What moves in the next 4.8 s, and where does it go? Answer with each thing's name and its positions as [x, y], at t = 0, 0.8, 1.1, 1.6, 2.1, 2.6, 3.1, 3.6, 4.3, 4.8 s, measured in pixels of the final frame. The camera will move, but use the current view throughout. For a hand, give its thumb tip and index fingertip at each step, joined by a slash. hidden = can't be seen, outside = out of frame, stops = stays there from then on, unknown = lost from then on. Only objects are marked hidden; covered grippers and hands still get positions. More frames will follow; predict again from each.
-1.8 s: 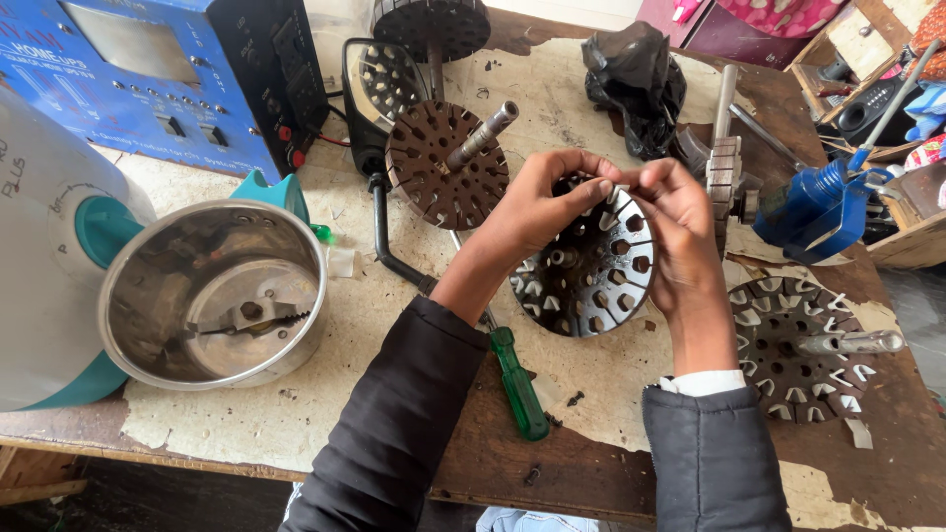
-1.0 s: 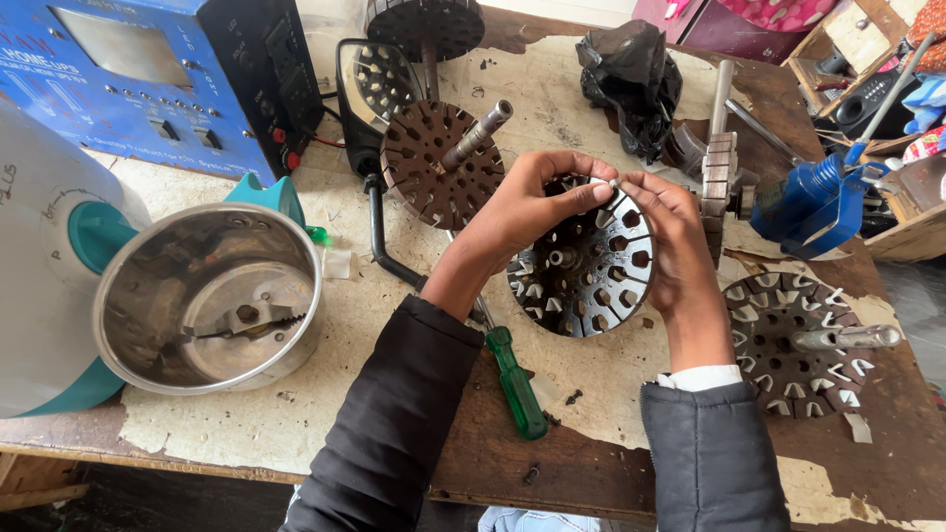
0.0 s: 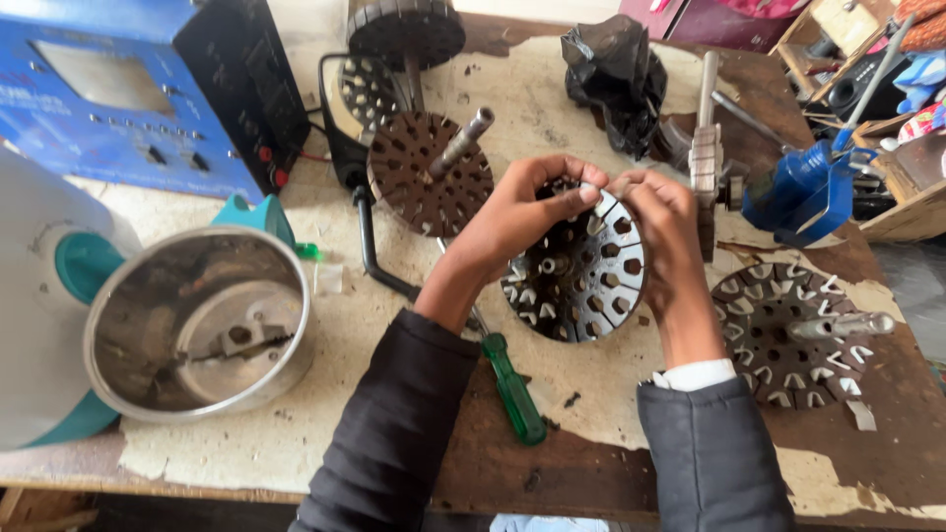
slotted metal fan stator with shaft: [573, 262] [564, 231] [569, 233] [587, 198] [611, 210] [620, 200] [593, 179] [585, 183] stops
left hand: [597, 191]/[603, 183] [540, 162]/[537, 182] [537, 152]/[554, 163] [574, 163]/[540, 111] [612, 186]/[620, 160] [635, 216]/[629, 149] [548, 226]/[610, 168] [582, 160]/[604, 144] [581, 166]/[582, 156] [587, 173]/[577, 171]
right hand: [623, 184]/[612, 191] [623, 178]/[596, 174] [619, 183]/[603, 171] [637, 178]/[636, 165] [679, 159]/[670, 177] [647, 173]/[637, 167] [631, 161]/[630, 152] [594, 183]/[603, 182] [593, 189]/[606, 189] [622, 199]/[619, 200]

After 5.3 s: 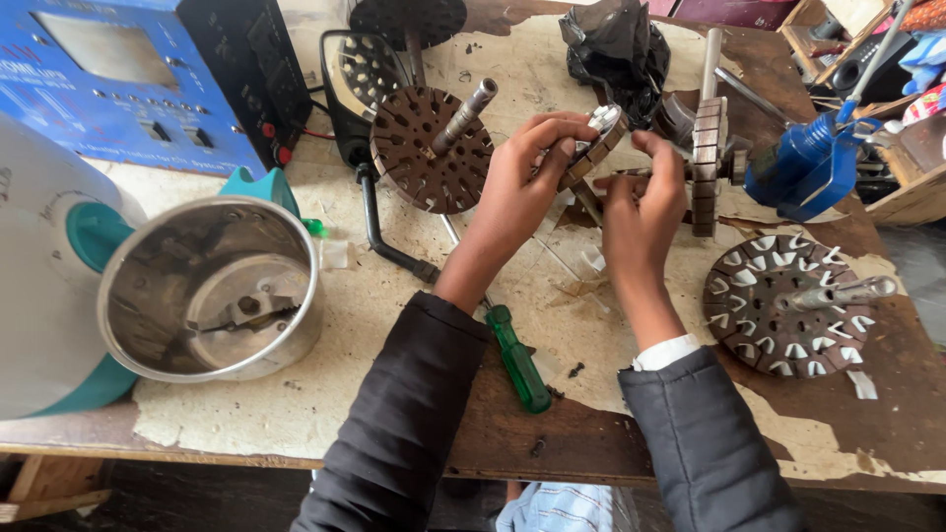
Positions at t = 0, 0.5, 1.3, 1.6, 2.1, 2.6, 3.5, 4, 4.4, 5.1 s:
slotted metal fan stator with shaft: [585, 155] [581, 164] [588, 171] [587, 172] [586, 172] [588, 177] [587, 179] [585, 183] stops
left hand: [572, 140]/[591, 131] [574, 144]/[578, 133] [594, 146]/[600, 127] [591, 149]/[595, 140] [589, 152]/[594, 137] [593, 155]/[596, 140] [596, 153]/[592, 147] [593, 156]/[593, 145] [596, 153]/[590, 146] [597, 156]/[589, 153]
right hand: [622, 175]/[631, 137] [605, 165]/[606, 154] [617, 163]/[614, 151] [617, 169]/[614, 162] [610, 169]/[613, 165] [611, 169]/[614, 167] [618, 173]/[619, 171] [623, 178]/[623, 178] [614, 173]/[613, 166] [625, 182]/[626, 184]

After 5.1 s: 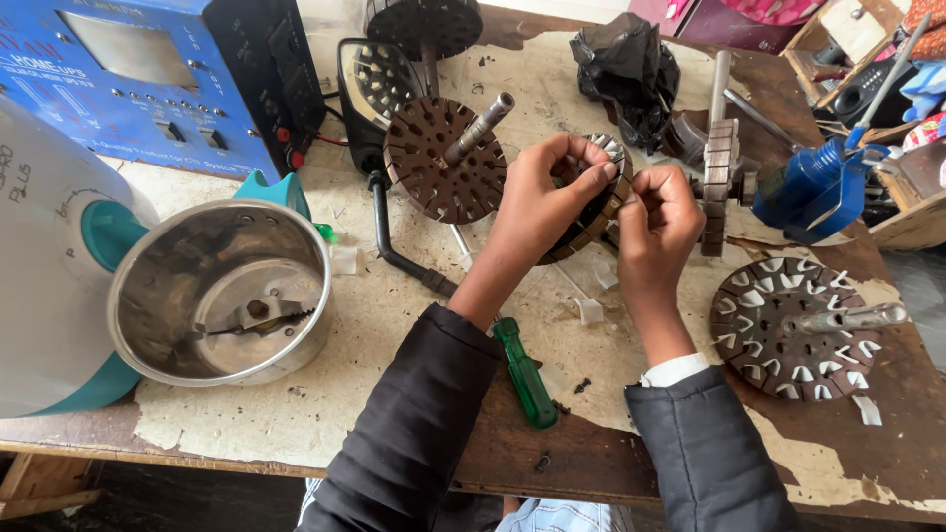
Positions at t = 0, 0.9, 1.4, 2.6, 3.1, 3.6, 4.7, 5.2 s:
slotted metal fan stator with shaft: [590, 201] [580, 210] [578, 218] [592, 231] [587, 227] [589, 224] stops
left hand: [604, 171]/[597, 168] [602, 176]/[601, 158] [608, 168]/[603, 157] [624, 187]/[614, 179] [627, 191]/[617, 182] [621, 184]/[613, 174] [613, 176]/[593, 151] [599, 173]/[595, 148]
right hand: [632, 198]/[632, 200] [614, 179]/[632, 170] [630, 192]/[620, 167] [639, 193]/[634, 189] [648, 211]/[637, 185] [638, 195]/[638, 189] [641, 197]/[636, 182] [634, 188]/[636, 190]

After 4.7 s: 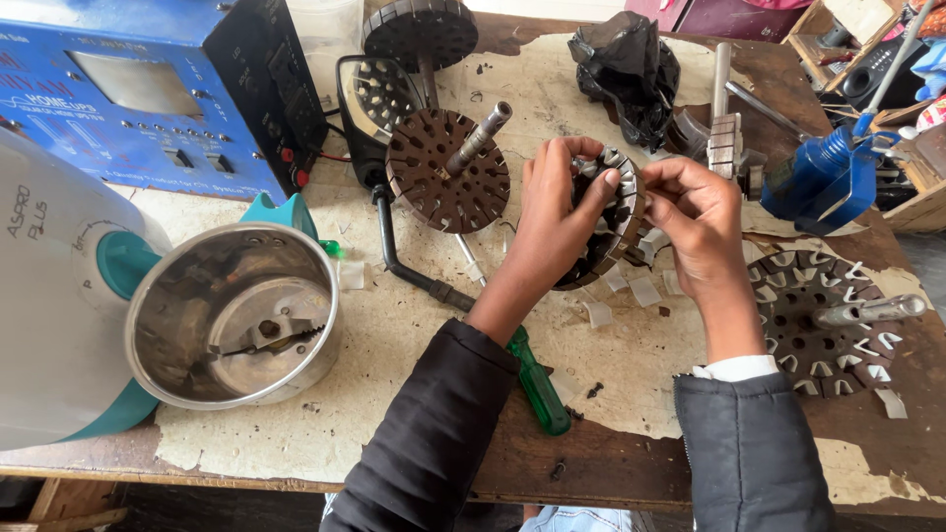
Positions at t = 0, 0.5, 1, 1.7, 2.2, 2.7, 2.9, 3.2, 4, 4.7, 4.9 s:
left hand: [617, 175]/[596, 151] [604, 173]/[598, 147] [600, 172]/[593, 149] [604, 170]/[585, 128] [622, 178]/[608, 166] [611, 174]/[600, 165] [620, 171]/[609, 163] [615, 174]/[607, 161] [605, 165]/[593, 160] [620, 167]/[610, 161] [619, 175]/[616, 169]
right hand: [647, 195]/[642, 179] [640, 185]/[641, 187] [645, 181]/[647, 191] [621, 176]/[631, 174] [638, 171]/[616, 167] [644, 183]/[624, 171] [641, 177]/[631, 166] [638, 178]/[632, 170] [624, 172]/[618, 165] [643, 176]/[636, 172] [645, 171]/[639, 171]

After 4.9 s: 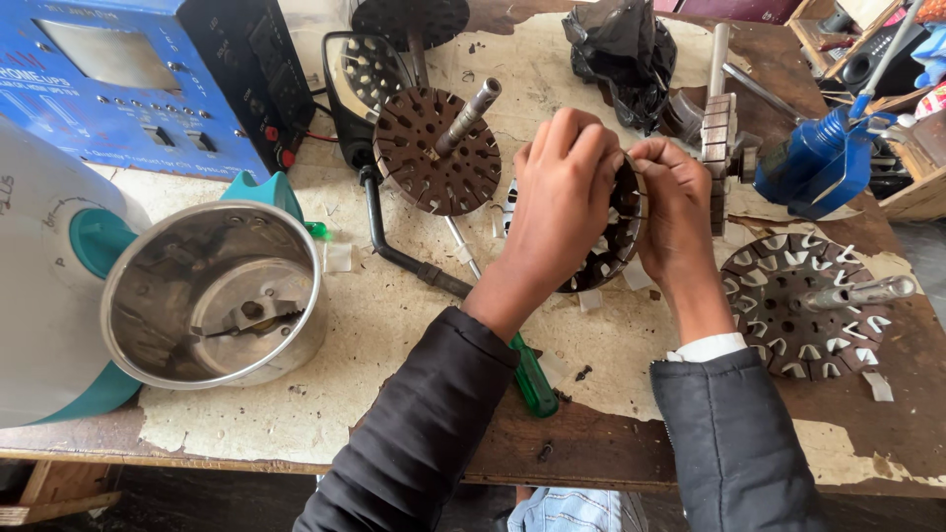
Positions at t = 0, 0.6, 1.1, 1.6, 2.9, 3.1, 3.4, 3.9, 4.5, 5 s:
slotted metal fan stator with shaft: [587, 220] [585, 205] [594, 217] [595, 208] [588, 206] [586, 204] [581, 200] [580, 198] [590, 209] [593, 210]
left hand: [612, 159]/[610, 153] [579, 144]/[568, 128] [593, 145]/[574, 153] [609, 154]/[603, 143] [633, 177]/[621, 169] [634, 176]/[620, 171] [624, 169]/[615, 163] [601, 148]/[603, 144] [614, 154]/[601, 150] [623, 156]/[610, 151]
right hand: [639, 156]/[634, 156] [617, 152]/[608, 125] [613, 167]/[599, 152] [629, 154]/[617, 143] [644, 170]/[640, 159] [644, 166]/[640, 162] [637, 165]/[635, 158] [647, 163]/[638, 163] [652, 144]/[608, 148] [667, 139]/[624, 142]

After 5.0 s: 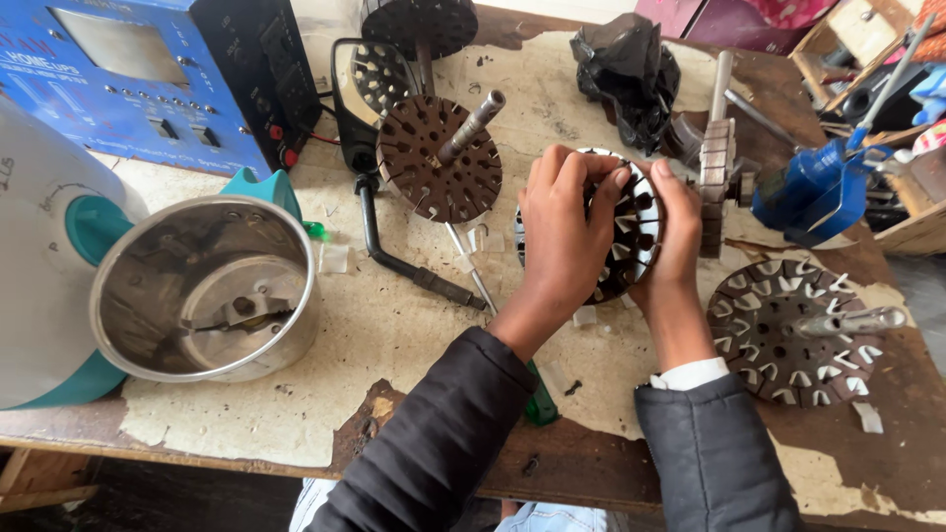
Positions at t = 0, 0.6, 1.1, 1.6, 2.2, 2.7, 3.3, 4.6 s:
left hand: [623, 174]/[610, 169] [619, 179]/[610, 180] [608, 182]/[613, 176] [586, 169]/[555, 147] [571, 166]/[566, 163] [573, 157]/[554, 173] [598, 177]/[580, 184] [586, 175]/[575, 175]
right hand: [667, 160]/[625, 161] [646, 178]/[630, 166] [637, 170]/[635, 172] [681, 155]/[623, 150] [652, 156]/[604, 153] [605, 190]/[597, 173] [618, 186]/[605, 183] [644, 161]/[620, 162]

